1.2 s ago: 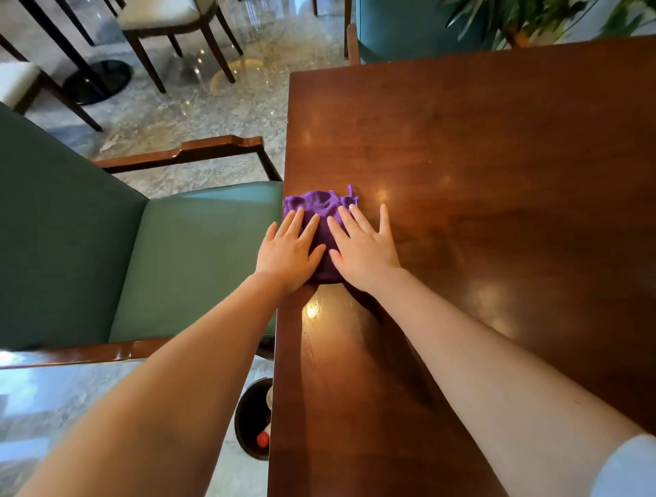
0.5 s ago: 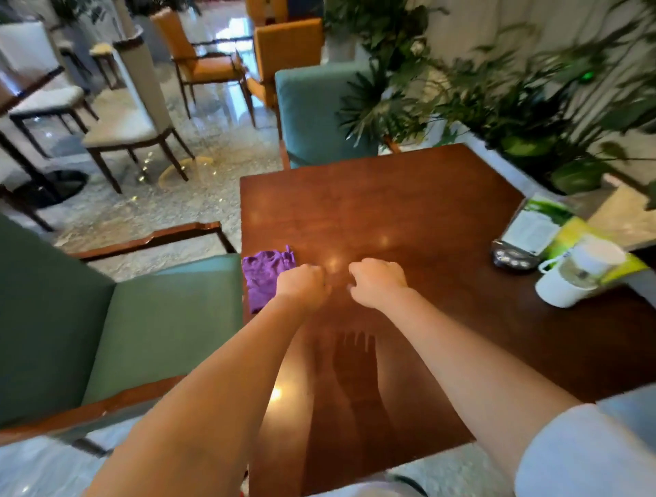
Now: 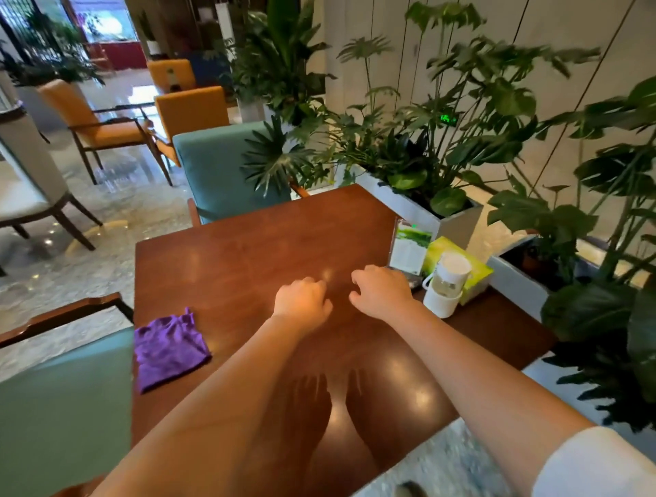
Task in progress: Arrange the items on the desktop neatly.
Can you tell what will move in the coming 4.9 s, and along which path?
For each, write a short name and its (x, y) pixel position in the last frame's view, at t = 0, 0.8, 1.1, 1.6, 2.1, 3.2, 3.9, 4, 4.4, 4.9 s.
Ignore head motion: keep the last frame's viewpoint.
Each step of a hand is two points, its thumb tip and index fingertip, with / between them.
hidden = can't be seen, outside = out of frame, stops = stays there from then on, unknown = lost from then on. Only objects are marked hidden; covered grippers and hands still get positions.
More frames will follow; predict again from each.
acrylic menu stand with black base: (408, 254) (408, 254) (408, 254) (403, 256) (332, 260) (319, 253) (321, 250) (327, 247) stops
left hand: (327, 293)/(319, 291) (378, 330)/(361, 311) (380, 344)/(360, 325) (381, 344)/(360, 325) (380, 347)/(360, 325) (381, 346)/(360, 328) (381, 346)/(360, 327) (383, 346)/(361, 327) (390, 344)/(370, 324) (380, 344)/(361, 325)
right hand: (350, 288)/(355, 282) (427, 247)/(420, 227) (422, 251)/(415, 225) (422, 228)/(412, 223) (344, 230)/(332, 226) (323, 225)/(313, 223) (322, 226)/(311, 220) (325, 232)/(312, 218) (402, 274)/(388, 253) (447, 281)/(436, 257)

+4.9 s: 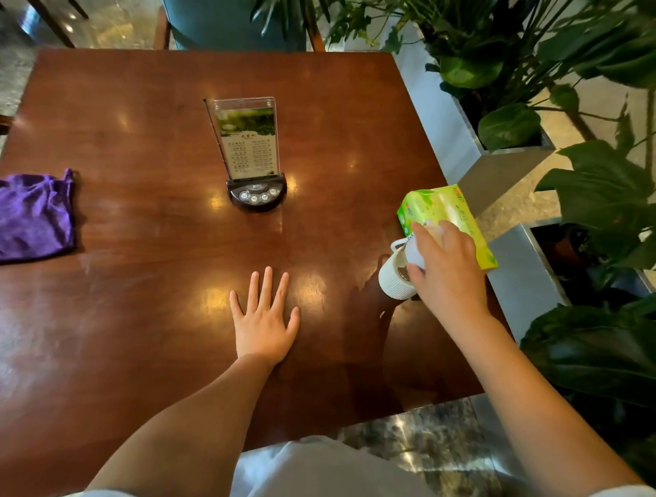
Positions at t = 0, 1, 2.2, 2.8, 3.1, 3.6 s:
white lidded tumbler: (408, 266) (183, 168) stops
green tissue pack: (449, 223) (449, 223) (449, 223) (449, 223) (434, 231) (380, 202)
right hand: (414, 263)/(417, 222) (176, 162)/(139, 132) (202, 184)/(185, 156) (414, 244)/(448, 196) (414, 248)/(439, 197) (388, 222)/(367, 171)

